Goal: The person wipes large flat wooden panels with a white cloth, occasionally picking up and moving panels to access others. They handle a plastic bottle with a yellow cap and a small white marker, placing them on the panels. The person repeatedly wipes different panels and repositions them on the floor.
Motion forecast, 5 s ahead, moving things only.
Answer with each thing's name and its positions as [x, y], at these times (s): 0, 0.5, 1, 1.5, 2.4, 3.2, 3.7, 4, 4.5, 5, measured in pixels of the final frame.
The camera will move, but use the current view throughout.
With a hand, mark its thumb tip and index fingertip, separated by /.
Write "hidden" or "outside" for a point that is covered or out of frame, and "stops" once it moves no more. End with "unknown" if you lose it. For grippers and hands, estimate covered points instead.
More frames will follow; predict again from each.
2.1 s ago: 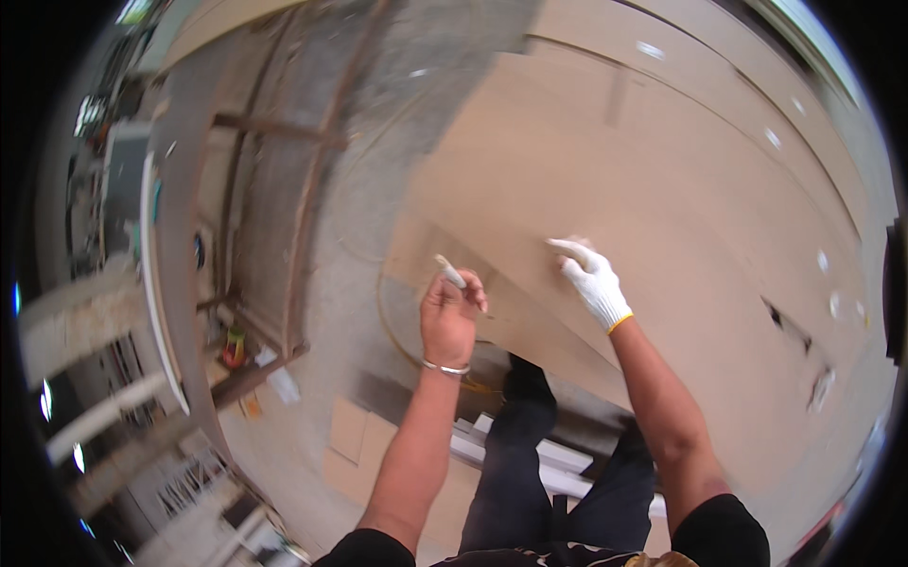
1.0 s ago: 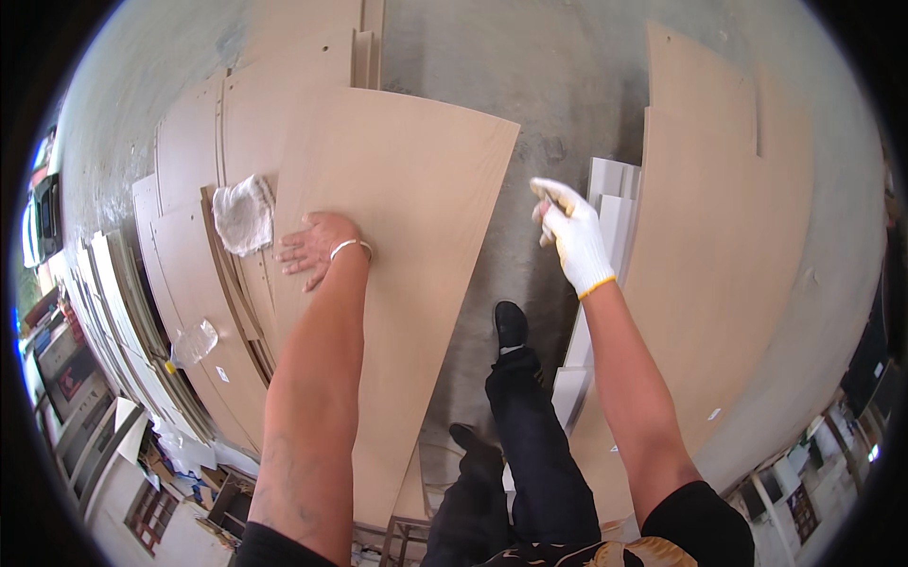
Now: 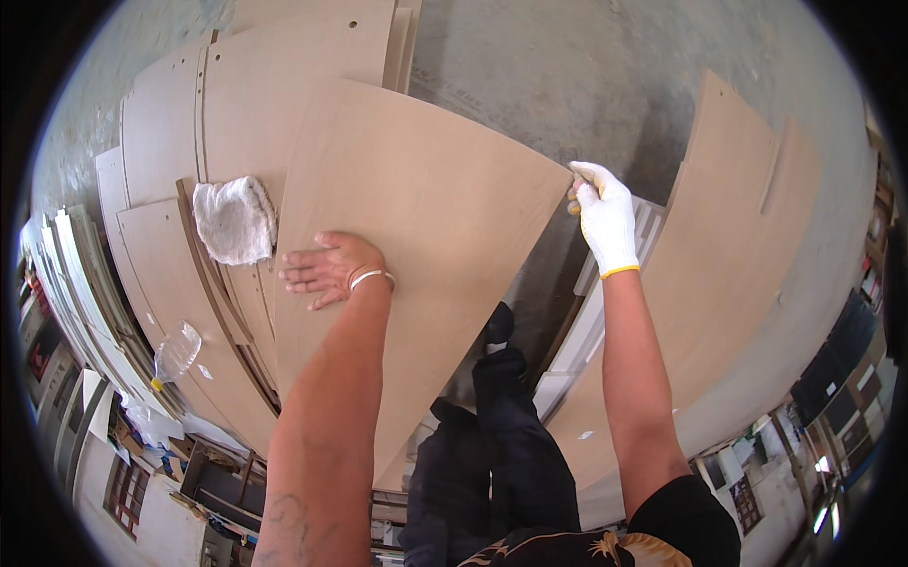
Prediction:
right hand: [580, 186]/[571, 168] [586, 173]/[576, 163] [582, 174]/[574, 171] [583, 172]/[578, 173] [586, 171]/[582, 172] [589, 170]/[585, 174] [584, 164]/[584, 174] [589, 170]/[585, 173] [587, 159]/[581, 164] [582, 155]/[582, 169]

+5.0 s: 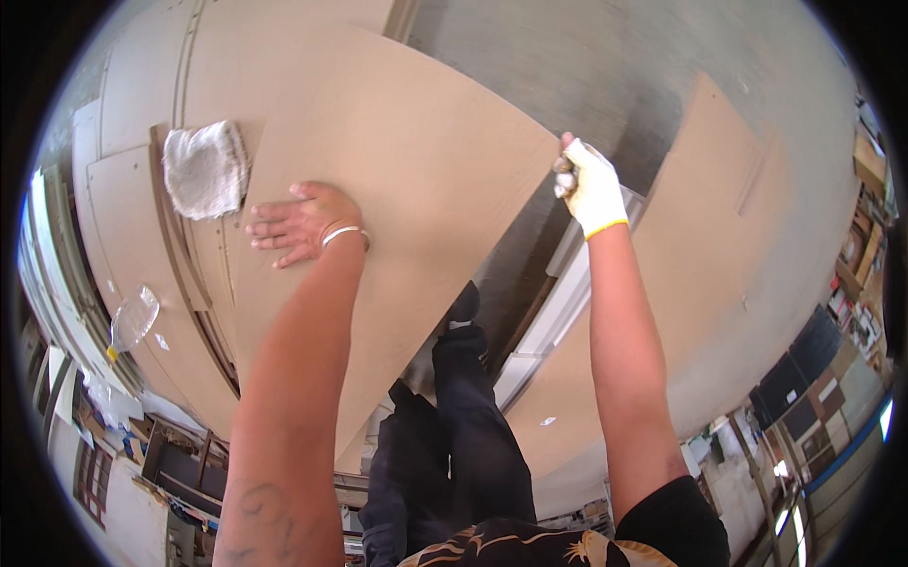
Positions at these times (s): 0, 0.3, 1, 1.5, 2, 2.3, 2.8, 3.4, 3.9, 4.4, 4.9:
small white marker: hidden hidden hidden [332, 493] [368, 495] [373, 499] [358, 543] [320, 547] stops
long wooden panel: [376, 241] [376, 241] [376, 241] [376, 241] [376, 241] [376, 241] [376, 241] [376, 241] [332, 271] [366, 272] [370, 322]
left hand: [296, 187]/[251, 213] [297, 180]/[253, 208] [375, 376]/[346, 357] [370, 434]/[369, 424] [395, 446]/[397, 444] [397, 453]/[399, 452] [373, 517]/[372, 515] [380, 470]/[380, 468] [379, 430]/[375, 427] [347, 420]/[361, 408] [327, 465]/[332, 455]
right hand: [568, 134]/[566, 149] [566, 131]/[564, 142] [389, 325]/[388, 309] [351, 431]/[351, 423] [337, 434]/[342, 432] [312, 443]/[312, 444] [304, 433]/[305, 439] [304, 435]/[307, 440] [348, 413]/[356, 416] [437, 278]/[435, 272] [444, 373]/[445, 352]

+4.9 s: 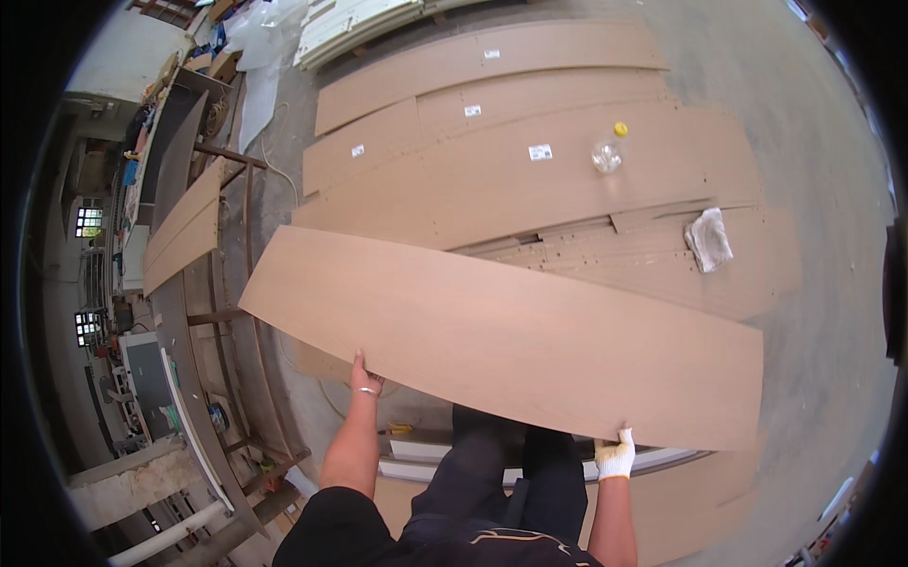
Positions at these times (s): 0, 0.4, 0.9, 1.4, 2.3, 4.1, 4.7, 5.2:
long wooden panel: [497, 340] [510, 332] [550, 449] [520, 467] [520, 518] [604, 541] stops
left hand: [358, 348]/[366, 349] [345, 308]/[351, 307] [397, 316]/[405, 312] [587, 375]/[587, 362] [628, 534]/[629, 527] [628, 478]/[624, 472] [452, 311]/[453, 301] [353, 446]/[350, 443]
right hand: [627, 422]/[627, 415] [647, 426]/[655, 425] outside outside [397, 542]/[398, 535] [527, 513]/[527, 506] [596, 490]/[597, 485] [555, 424]/[559, 410]

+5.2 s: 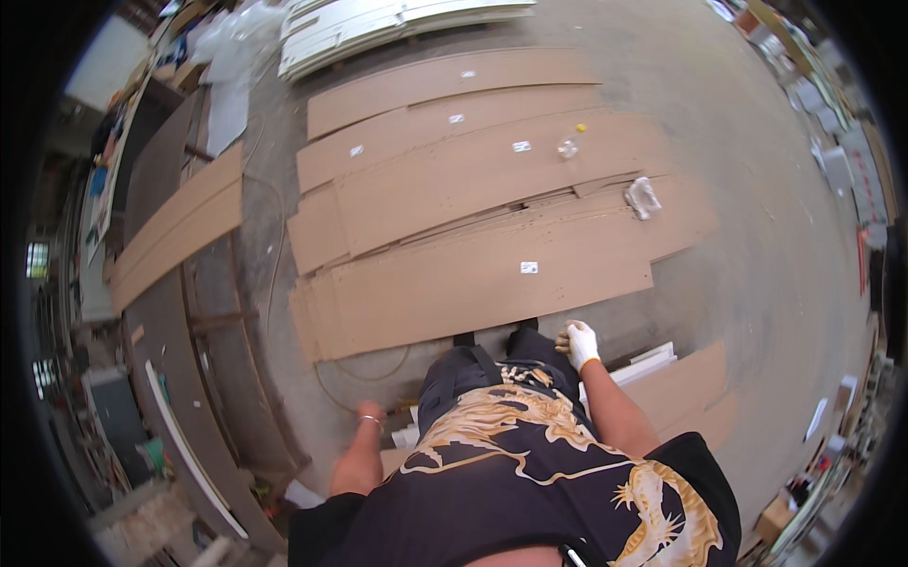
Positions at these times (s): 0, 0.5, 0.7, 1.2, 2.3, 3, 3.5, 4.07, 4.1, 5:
white cloth: [643, 198] [643, 198] [643, 198] [643, 198] [578, 247] [524, 328] [568, 289] [603, 268] [603, 267] [615, 275]
left hand: [381, 416]/[377, 415] [426, 383]/[433, 384] [452, 327]/[453, 325] [534, 355]/[533, 356] [520, 346]/[520, 346] [424, 311]/[424, 310] [551, 306]/[556, 294] [596, 302]/[601, 295] [596, 303]/[602, 294] [563, 137]/[551, 125]
right hand: [569, 328]/[567, 320] [590, 307]/[586, 307] [619, 311]/[615, 309] [635, 258]/[639, 254] [595, 260]/[584, 251] [530, 343]/[528, 334] [568, 309]/[559, 301] [601, 293]/[587, 285] [602, 291]/[588, 284] [610, 293]/[610, 287]

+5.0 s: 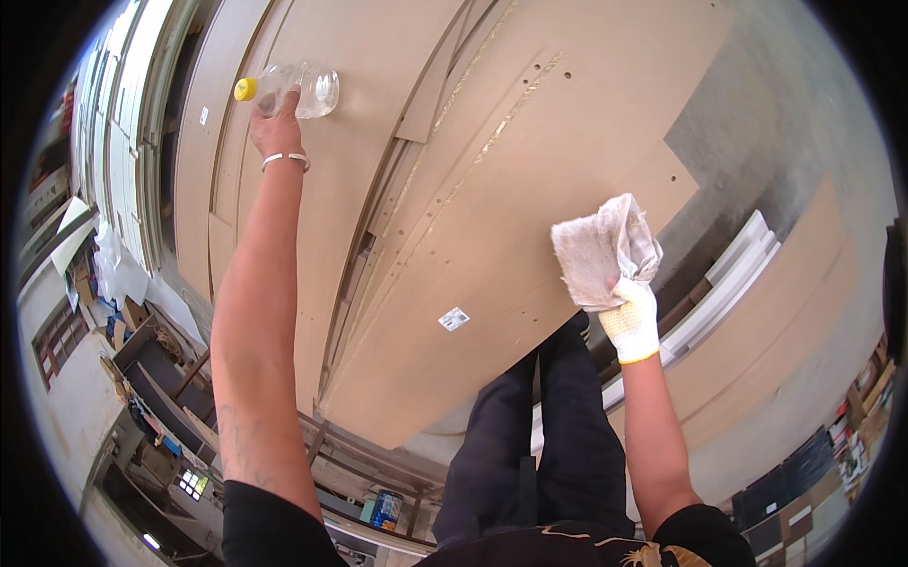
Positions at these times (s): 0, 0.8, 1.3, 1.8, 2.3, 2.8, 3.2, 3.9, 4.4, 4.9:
white cloth: [606, 252] [592, 217] [536, 229] [560, 293] [651, 147] [578, 70] [470, 116] [434, 172] [344, 370] [351, 425]
clear plastic bottle with yellow cap: [295, 91] [454, 178] [382, 145] [299, 125] stops
left hand: [301, 85]/[275, 89] [483, 193]/[493, 182] [365, 157]/[349, 135] [356, 199]/[319, 190] [434, 265]/[395, 233] [449, 263]/[405, 230] [470, 242]/[425, 212] [466, 299]/[427, 294] [436, 400]/[401, 398] [436, 396]/[412, 387]
right hand: [616, 278]/[614, 245] [628, 227]/[597, 202] [597, 236]/[559, 210] [543, 312]/[567, 284] [638, 158]/[668, 128] [568, 92]/[555, 59] [475, 112]/[446, 96] [456, 198]/[415, 194] [355, 380]/[338, 371] [366, 432]/[359, 433]

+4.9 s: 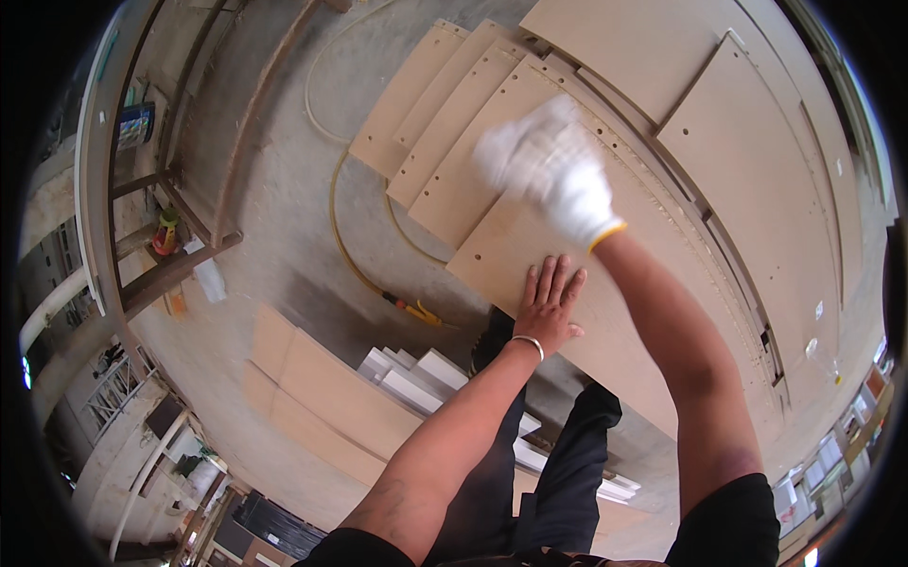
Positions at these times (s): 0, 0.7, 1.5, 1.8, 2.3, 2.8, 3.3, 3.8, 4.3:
long wooden panel with label: [631, 305] [631, 305] [631, 305] [631, 305] [631, 305] [631, 305] [631, 305] [675, 371] [744, 340]
white cloth: [528, 149] [510, 216] [513, 289] [585, 377] [663, 415] [714, 448] [691, 446] [699, 524] [652, 486]
left hand: [579, 329]/[574, 276] [579, 349]/[585, 317] [520, 293]/[525, 278] [618, 242]/[630, 222] [689, 344]/[711, 336] [664, 389]/[699, 371] [636, 395]/[668, 387] [701, 461]/[724, 441] [807, 353]/[805, 322]
right hand: [511, 186]/[498, 160] [508, 234]/[485, 209] [489, 327]/[484, 299] [578, 395]/[581, 377] [650, 424]/[653, 418] [706, 448]/[714, 444] [677, 449]/[696, 444] [692, 529]/[697, 523] [651, 500]/[651, 489]

